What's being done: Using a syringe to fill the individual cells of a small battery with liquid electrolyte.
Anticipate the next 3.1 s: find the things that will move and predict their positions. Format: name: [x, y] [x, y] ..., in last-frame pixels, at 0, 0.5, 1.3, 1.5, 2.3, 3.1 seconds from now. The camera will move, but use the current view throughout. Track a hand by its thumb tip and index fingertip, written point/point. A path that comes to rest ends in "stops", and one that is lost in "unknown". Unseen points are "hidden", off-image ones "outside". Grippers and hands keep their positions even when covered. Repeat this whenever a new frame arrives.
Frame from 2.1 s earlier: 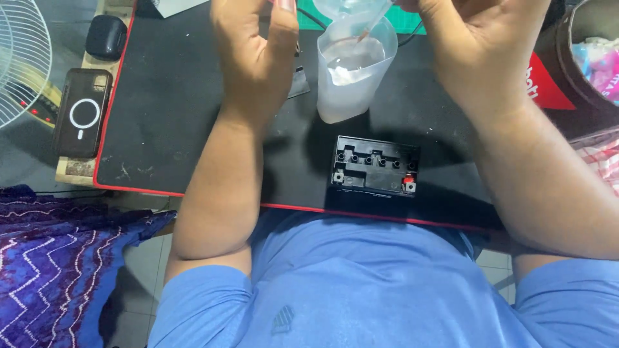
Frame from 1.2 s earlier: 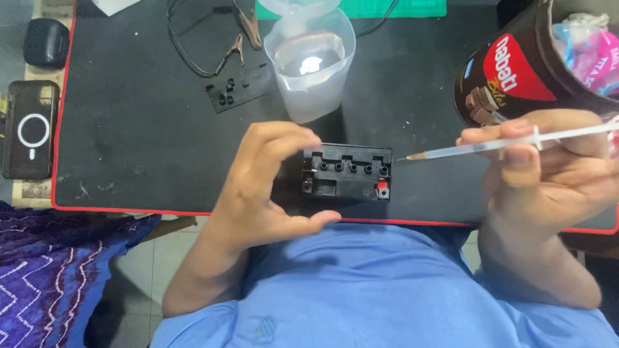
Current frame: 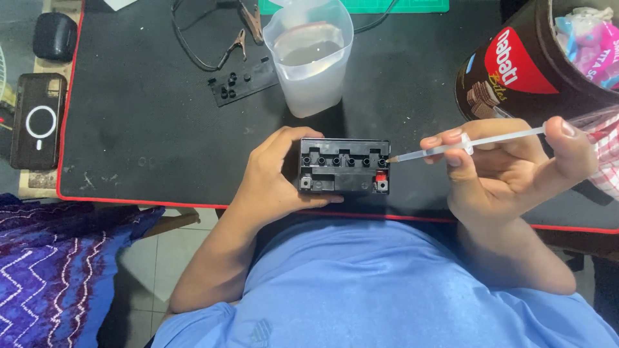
right hand: [455, 145]/[548, 131] [451, 147]/[538, 133] [452, 148]/[522, 139] [450, 147]/[517, 143] [448, 148]/[505, 152] [454, 149]/[486, 154]

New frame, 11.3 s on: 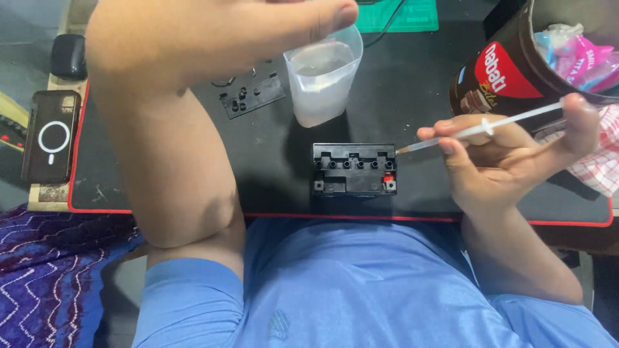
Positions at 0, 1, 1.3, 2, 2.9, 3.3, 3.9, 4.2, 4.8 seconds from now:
thin clear plastic syringe: [471, 131] [449, 149] [446, 151] stops
left hand: [346, 4]/[251, 20] [160, 25]/[130, 45] [149, 28]/[134, 49] [173, 43]/[159, 58] [180, 46]/[165, 60] stops
right hand: [452, 130]/[574, 111] [428, 157]/[519, 144] [430, 154]/[515, 140] [434, 154]/[520, 138] [432, 157]/[517, 144] [431, 155]/[518, 150] [436, 157]/[501, 154] [438, 158]/[498, 147] [443, 158]/[486, 159]

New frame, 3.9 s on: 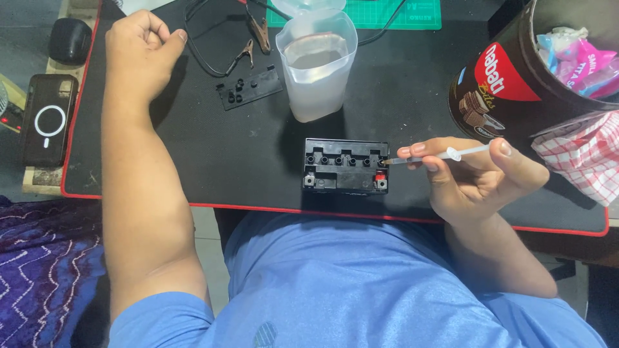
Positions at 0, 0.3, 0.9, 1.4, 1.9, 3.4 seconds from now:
thin clear plastic syringe: [441, 156] [440, 155] [440, 155] [439, 153] [456, 145] outside
left hand: [180, 34]/[166, 48] [181, 34]/[165, 47] [180, 34]/[165, 47] [182, 35]/[167, 47] [179, 31]/[165, 46] outside
right hand: [429, 157]/[492, 156] [430, 158]/[490, 149] [435, 158]/[478, 160] [444, 155]/[477, 156] [473, 146]/[506, 129] outside

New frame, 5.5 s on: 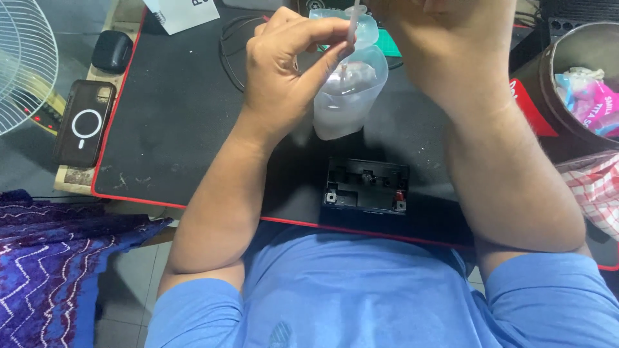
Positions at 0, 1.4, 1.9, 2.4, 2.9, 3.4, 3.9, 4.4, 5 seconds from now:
thin clear plastic syringe: [354, 21] [343, 24] [388, 28] [433, 32] [494, 164] [473, 172] [465, 176] stops
left hand: [350, 48]/[352, 34] [338, 44]/[313, 28] [275, 34]/[292, 13] [285, 42]/[295, 57] [300, 49]/[301, 70] stops

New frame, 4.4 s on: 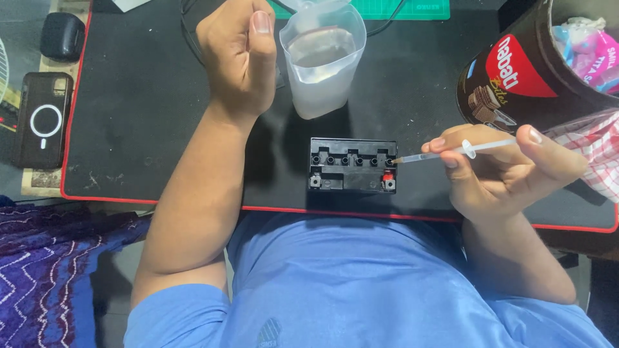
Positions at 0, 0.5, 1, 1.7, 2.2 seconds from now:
thin clear plastic syringe: [455, 152] [453, 152] [449, 152] [444, 165] [422, 144]
right hand: [447, 151]/[522, 142] [449, 152]/[508, 149] [447, 154]/[493, 150] [442, 164]/[483, 162] [419, 141]/[449, 133]

